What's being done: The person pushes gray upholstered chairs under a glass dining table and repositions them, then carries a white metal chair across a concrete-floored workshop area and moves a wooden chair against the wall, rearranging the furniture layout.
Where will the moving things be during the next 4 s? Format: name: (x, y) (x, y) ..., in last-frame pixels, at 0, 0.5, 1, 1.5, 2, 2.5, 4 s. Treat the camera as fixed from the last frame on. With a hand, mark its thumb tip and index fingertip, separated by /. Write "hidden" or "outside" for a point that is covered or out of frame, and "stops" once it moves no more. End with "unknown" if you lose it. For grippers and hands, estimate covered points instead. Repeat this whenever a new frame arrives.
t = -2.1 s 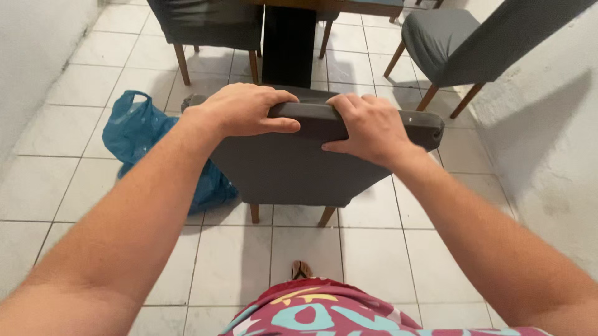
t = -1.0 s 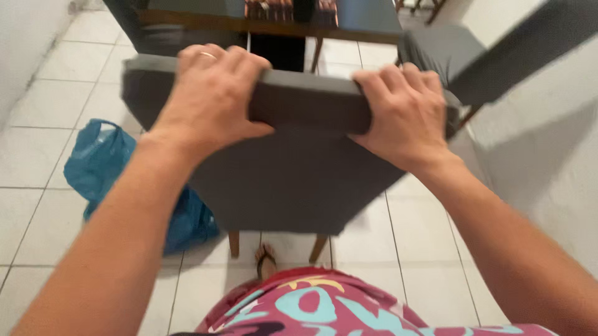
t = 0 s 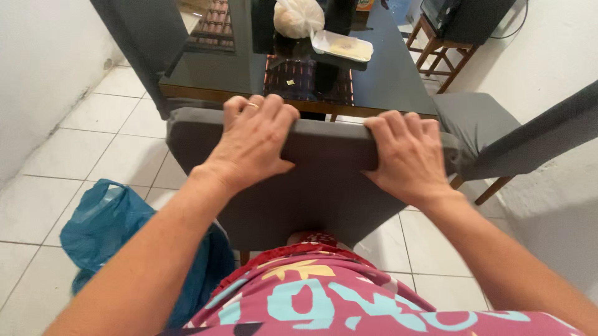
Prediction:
gray covered dining chair: (304, 182) (299, 166) (258, 181) stops
gray covered dining chair: (514, 145) (514, 145) (514, 145) (514, 145) (514, 145) (535, 130) (471, 83)
left hand: (290, 168)/(295, 120) (284, 151)/(286, 108) (369, 192)/(392, 142) (574, 247)/outside outside (562, 122)/(559, 91) (518, 62)/(499, 74)
right hand: (366, 170)/(366, 125) (352, 147)/(350, 111) (406, 180)/(428, 142) outside outside outside (486, 52)/(484, 34)

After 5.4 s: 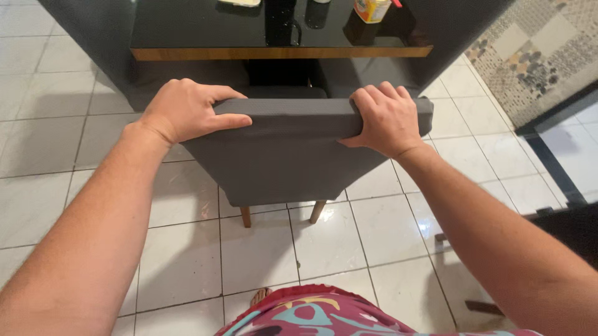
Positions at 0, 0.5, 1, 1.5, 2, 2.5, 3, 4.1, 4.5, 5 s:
gray covered dining chair: (285, 149) (333, 118) (333, 118) (333, 118) (333, 118) (333, 118) (333, 118) (333, 118) (333, 118) hidden
gray covered dining chair: (448, 37) (448, 37) (448, 37) (448, 37) (448, 37) (448, 37) (393, 24) (383, 35) (388, 25) (227, 233)
left hand: (247, 122)/(236, 102) (392, 131)/(416, 93) (547, 133)/(585, 96) (538, 30)/outside outside outside outside outside outside outside
right hand: (343, 139)/(356, 106) (457, 123)/(480, 109) (562, 131)/(580, 115) (548, 48)/(556, 34) outside outside outside outside outside outside

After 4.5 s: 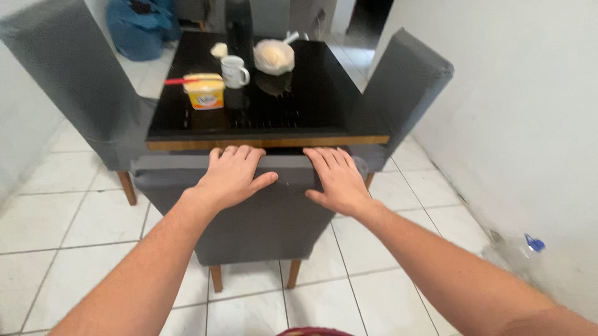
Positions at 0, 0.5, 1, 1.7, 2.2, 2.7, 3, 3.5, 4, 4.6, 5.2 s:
gray covered dining chair: (262, 210) (196, 216) (196, 216) (196, 216) (196, 216) (196, 216) (196, 216) (196, 216) hidden hidden hidden
gray covered dining chair: (402, 93) (402, 93) (402, 93) (402, 93) (400, 93) (389, 95) (387, 95) (390, 88) (397, 72) hidden hidden
left hand: (273, 177)/(261, 152) (403, 205)/(425, 162) (510, 193)/(533, 157) (433, 88)/(428, 69) (401, 85)/(390, 59) (389, 88)/(378, 65) (385, 89)/(373, 80) (382, 88)/(371, 81) (392, 56)/(385, 39) (392, 43)/(395, 33) (348, 27)/(351, 16)
right hand: (307, 196)/(307, 149) (416, 221)/(421, 197) (518, 205)/(516, 194) (478, 122)/(473, 117) (430, 88)/(424, 82) (376, 83)/(372, 62) (373, 87)/(372, 71) (373, 86)/(374, 68) (382, 62)/(382, 45) (393, 51)/(391, 46) (357, 24)/(354, 19)

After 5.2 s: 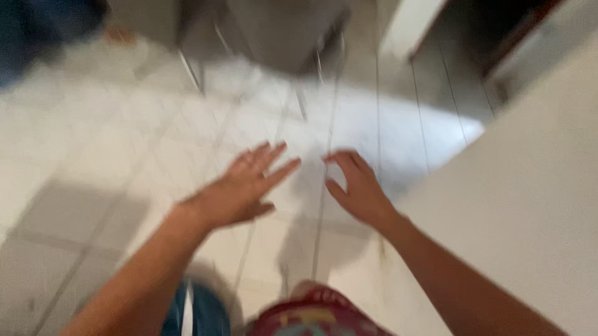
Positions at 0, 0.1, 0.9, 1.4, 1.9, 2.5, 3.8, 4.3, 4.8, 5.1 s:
gray-brown armchair with metal legs: (280, 33) (280, 33) (280, 33) (284, 42) (303, 40) (311, 45) stops
gray-brown armchair with metal legs: (159, 21) (159, 21) (159, 21) (159, 21) (159, 21) (159, 21) (161, 42) (160, 46) (151, 47) (148, 40)
left hand: (271, 207)/(300, 159) (272, 168)/(299, 120) (259, 29)/(278, 13) (266, 38)/(289, 23) (315, 36)/(332, 16) (262, 30)/(272, 12) outside/(112, 7) outside outside outside
right hand: (329, 183)/(326, 161) (327, 159)/(324, 140) (302, 42)/(303, 13) (310, 51)/(304, 23) (355, 35)/(346, 16) outside (151, 25)/outside (138, 20)/outside (156, 24)/(139, 7) (141, 17)/outside

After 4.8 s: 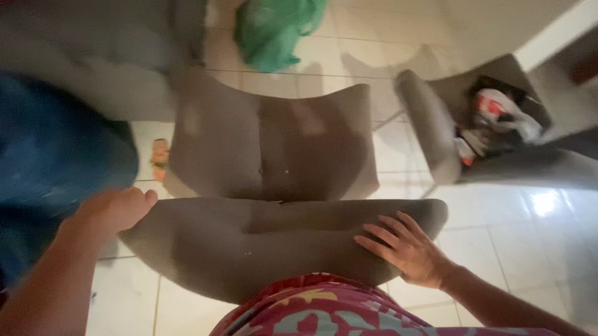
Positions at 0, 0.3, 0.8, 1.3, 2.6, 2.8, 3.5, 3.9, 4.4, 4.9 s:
gray-brown armchair with metal legs: (505, 154) (505, 154) (505, 154) (505, 154) (485, 150) (481, 148) (466, 191) (467, 189) (434, 189) (398, 172)
gray-brown armchair with metal legs: (276, 201) (265, 190) (244, 178) (277, 146) stops
left hand: (154, 194)/(137, 210) (161, 184)/(96, 164) (250, 190)/(246, 154) (435, 239)/(457, 200) (501, 191)/(517, 152) (496, 191)/(505, 152) (495, 251)/(498, 216) (530, 270)/(518, 209) (591, 241)/(594, 197) (543, 214)/(548, 175)
right hand: (394, 258)/(355, 236) (360, 251)/(330, 214) (301, 257)/(282, 202) (487, 294)/(490, 273) (561, 195)/(553, 160) (559, 198)/(545, 163) (567, 264)/(552, 221) outside outside (567, 184)/(559, 164)

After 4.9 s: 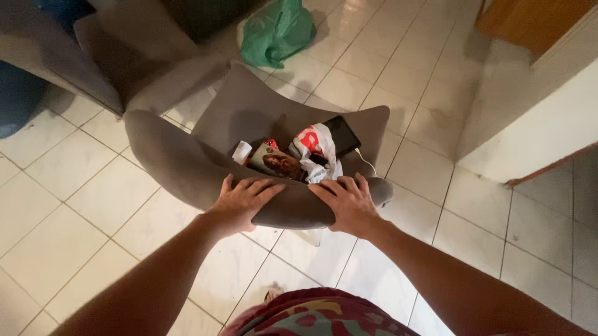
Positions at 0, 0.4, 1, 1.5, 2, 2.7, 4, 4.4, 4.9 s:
gray-brown armchair with metal legs: (266, 173) (259, 168) (247, 162) (247, 162) hidden hidden hidden hidden hidden
left hand: (256, 224)/(282, 185) (273, 231)/(281, 175) (418, 186)/(432, 147) (421, 117)/(420, 96) (418, 42)/(422, 30) outside outside outside outside
right hand: (332, 230)/(309, 185) (323, 226)/(308, 175) (451, 182)/(446, 167) (447, 107)/(439, 100) (438, 43)/(432, 43) outside outside outside outside

